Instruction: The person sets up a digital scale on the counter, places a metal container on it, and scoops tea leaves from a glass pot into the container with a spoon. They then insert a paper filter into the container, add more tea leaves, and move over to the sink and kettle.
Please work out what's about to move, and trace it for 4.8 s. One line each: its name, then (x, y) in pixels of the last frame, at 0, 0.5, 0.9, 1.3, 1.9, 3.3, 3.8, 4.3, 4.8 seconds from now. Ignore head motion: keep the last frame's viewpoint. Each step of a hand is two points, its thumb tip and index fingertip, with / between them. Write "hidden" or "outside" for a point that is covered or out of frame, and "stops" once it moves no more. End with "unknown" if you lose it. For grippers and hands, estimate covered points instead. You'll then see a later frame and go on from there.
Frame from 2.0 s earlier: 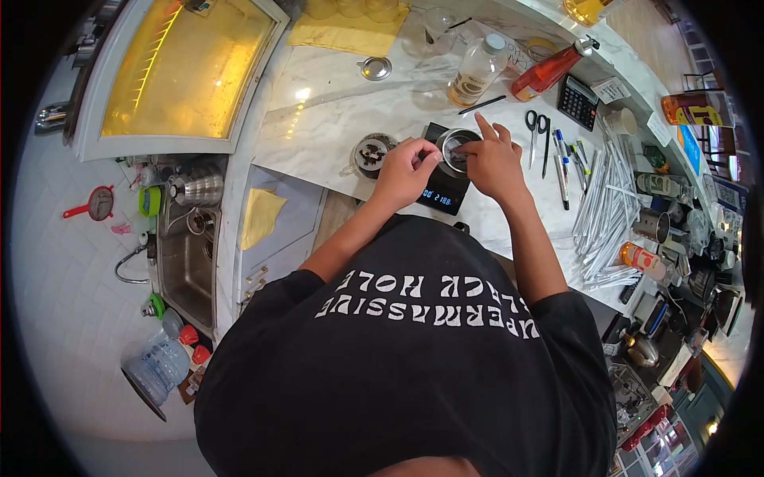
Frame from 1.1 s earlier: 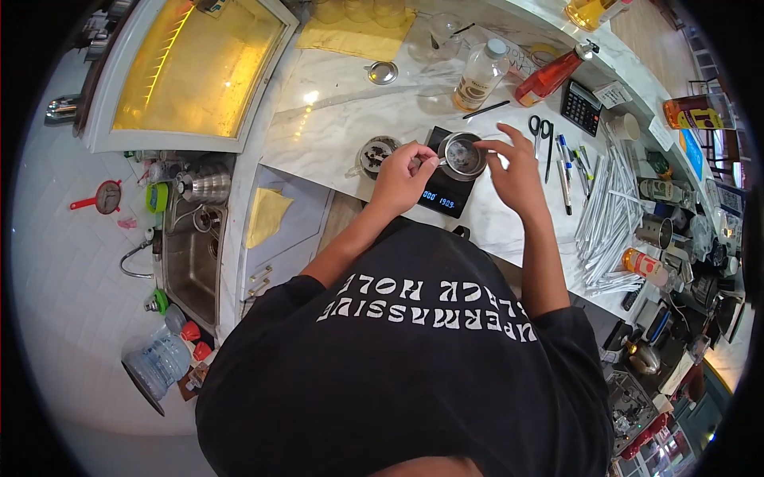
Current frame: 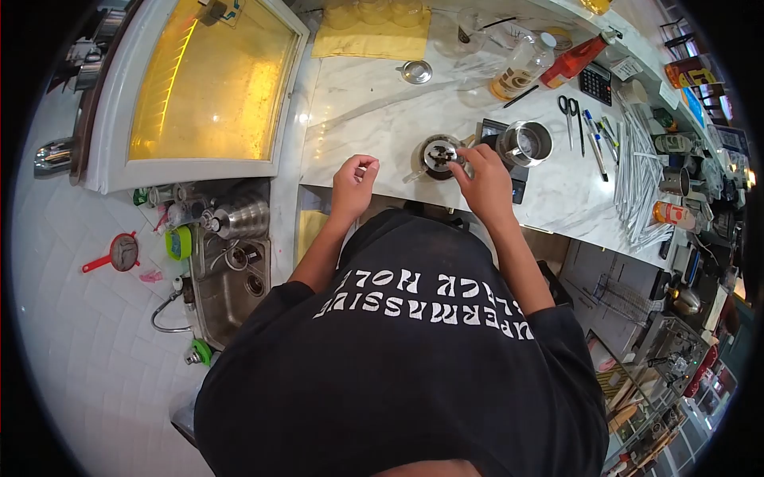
round metal filter press disc: (441, 155) (436, 154) (436, 156) (438, 156) (452, 151) (527, 139) stops
left hand: (376, 164)/(375, 163) (368, 169)/(367, 167) (371, 170)/(371, 167) (377, 171)/(376, 168) (390, 172)/(389, 169) (455, 164)/(452, 162) (454, 162)/(451, 159) (435, 167)/(425, 158) (422, 173)/(415, 178)
right hand: (454, 166)/(460, 153) (442, 162)/(448, 151) (444, 161)/(447, 155) (444, 163)/(448, 158) (462, 161)/(466, 154) (543, 147)/(545, 139) (538, 148)/(540, 141) (566, 143)/(570, 139) (537, 171)/(534, 164)

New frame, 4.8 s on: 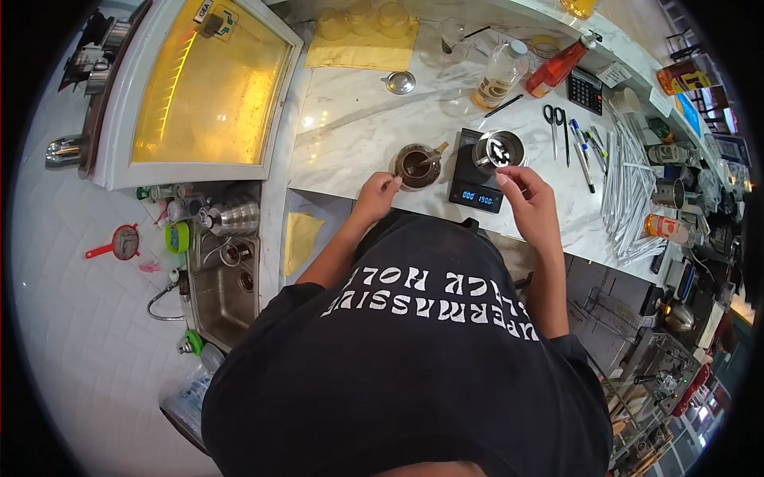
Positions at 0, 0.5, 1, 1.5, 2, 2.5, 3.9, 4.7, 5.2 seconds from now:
glass pot of dark grounds: (417, 166) (407, 165) (388, 158) (388, 155) (418, 151) (453, 144) (448, 132) (482, 147) (485, 145)
metal spoon: (431, 159) (424, 162) (397, 171) (393, 169) (431, 178) (494, 164) (531, 161) (514, 170) (519, 167)
left hand: (399, 181)/(392, 186) (379, 174)/(385, 181) (354, 190)/(345, 203) (349, 192)/(339, 203) (383, 196)/(370, 206) (434, 188)/(427, 204) (445, 166)/(445, 182) (473, 190)/(480, 184) (477, 187)/(481, 187)
right hand: (499, 180)/(498, 172) (422, 188)/(436, 162) (382, 181)/(381, 168) (389, 186)/(383, 172) (434, 192)/(431, 179) (534, 176)/(521, 161) (551, 173)/(552, 161) (536, 185)/(538, 175) (555, 177)/(548, 166)

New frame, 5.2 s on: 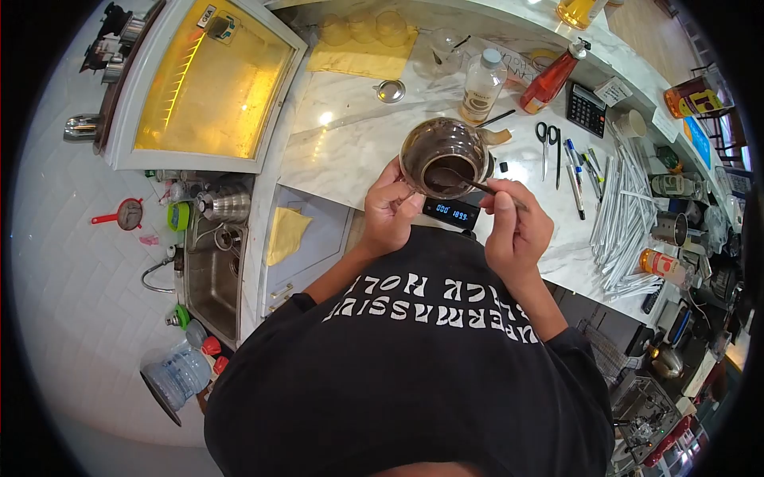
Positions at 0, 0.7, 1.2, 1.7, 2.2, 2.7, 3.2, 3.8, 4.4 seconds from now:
glass pot of dark grounds: (444, 157) (408, 140) (419, 145) (441, 159) (446, 158) (447, 157) (409, 141) (423, 151) (428, 162)
metal spoon: (468, 181) (492, 164) (503, 161) (451, 183) (469, 177) (482, 168) (511, 160) (496, 167) (442, 189)
left hand: (418, 198)/(427, 199) (394, 173)/(395, 189) (403, 176)/(405, 190) (413, 196)/(407, 209) (420, 190)/(416, 204) (421, 188)/(418, 204) (395, 171)/(396, 187) (403, 183)/(403, 198) (402, 201)/(405, 206)
right hand: (496, 193)/(488, 180) (506, 178)/(504, 168) (520, 184)/(520, 172) (465, 194)/(461, 183) (487, 193)/(481, 181) (513, 181)/(502, 167) (533, 175)/(528, 161) (521, 193)/(519, 179) (459, 203)/(452, 191)

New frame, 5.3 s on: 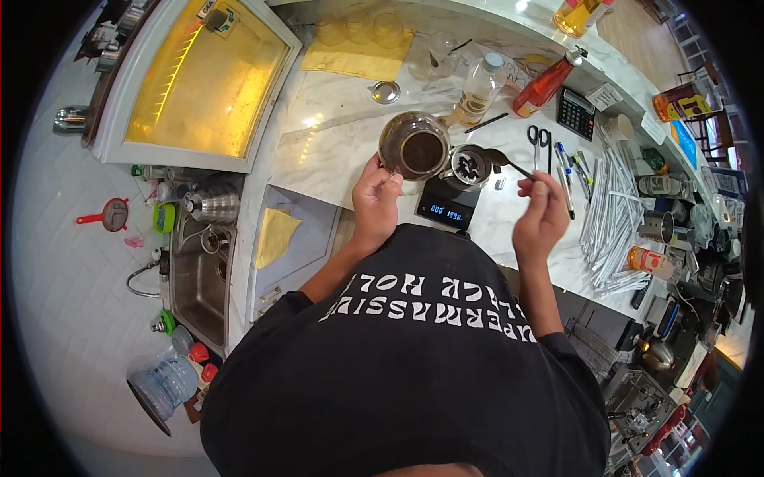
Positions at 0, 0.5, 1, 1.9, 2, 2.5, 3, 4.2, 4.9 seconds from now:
glass pot of dark grounds: (415, 145) (420, 148) (420, 150) (440, 161) (441, 160) (420, 147) (422, 148) (440, 157) (431, 151)
metal spoon: (513, 166) (486, 170) (496, 165) (463, 183) (469, 182) (513, 166) (484, 169) (457, 183) (502, 168)
left hand: (398, 177)/(399, 190) (402, 177)/(400, 190) (402, 182)/(400, 197) (412, 192)/(406, 204) (415, 192)/(409, 203) (401, 175)/(402, 187) (403, 175)/(401, 192) (416, 189)/(416, 196) (414, 178)/(410, 189)
right hand: (534, 183)/(532, 173) (498, 187)/(495, 177) (511, 190)/(510, 178) (477, 193)/(473, 182) (489, 188)/(482, 178) (552, 177)/(539, 165) (495, 183)/(491, 173) (469, 197)/(467, 188) (542, 175)/(529, 165)

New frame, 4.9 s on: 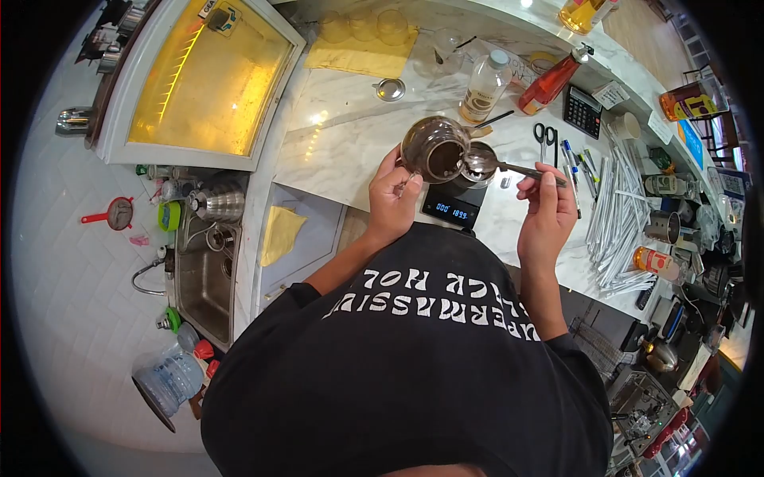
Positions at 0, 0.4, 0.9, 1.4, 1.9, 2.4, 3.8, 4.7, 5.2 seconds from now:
glass pot of dark grounds: (436, 149) (429, 148) (426, 150) (396, 147) (391, 156) (358, 150) (390, 137) (396, 133) (388, 149)
metal spoon: (507, 167) (493, 169) (492, 168) (495, 162) (407, 186) (361, 186) (509, 176) (456, 154) (406, 152)
left hand: (419, 177)/(415, 188) (414, 176)/(410, 186) (410, 176)/(408, 188) (379, 170)/(383, 181) (360, 177)/(368, 185) (323, 178)/(336, 190) (365, 150)/(360, 170) (374, 141)/(372, 161) (366, 145)/(369, 163)
right hand: (548, 174)/(535, 164) (506, 184)/(503, 172) (503, 188)/(501, 175) (501, 181)/(502, 169) (430, 208)/(427, 192) (378, 207)/(371, 194) (533, 196)/(528, 184) (477, 181)/(476, 168) (425, 150)/(424, 143)

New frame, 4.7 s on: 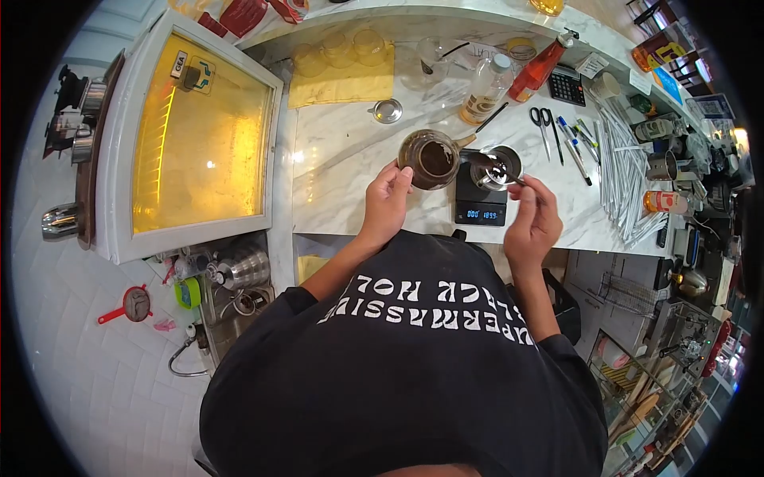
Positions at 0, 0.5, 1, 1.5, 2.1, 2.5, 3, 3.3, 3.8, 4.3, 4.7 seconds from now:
glass pot of dark grounds: (429, 159) (427, 175) (410, 184) (408, 181) (406, 181) (405, 181) (406, 181) (406, 180) (409, 157) stops
metal spoon: (498, 168) (447, 176) (423, 178) (422, 172) (419, 173) (417, 172) (417, 173) (417, 169) (416, 144) stops
left hand: (407, 171)/(408, 191) (401, 177)/(406, 193) (389, 182)/(392, 198) (388, 184)/(393, 198) (387, 192)/(389, 201) (389, 197)/(388, 205) (389, 196)/(388, 202) (396, 201)/(390, 207) (405, 177)/(398, 185) (430, 253)/(417, 249) (404, 309)/(402, 307)
right hand: (525, 189)/(520, 178) (468, 170)/(461, 163) (514, 180)/(512, 165) (523, 190)/(530, 173) (488, 201)/(528, 168) (476, 192)/(523, 159) (478, 194)/(525, 162) (495, 218)/(534, 190) (512, 234)/(545, 203) (534, 251)/(547, 219) (480, 272)/(475, 246)

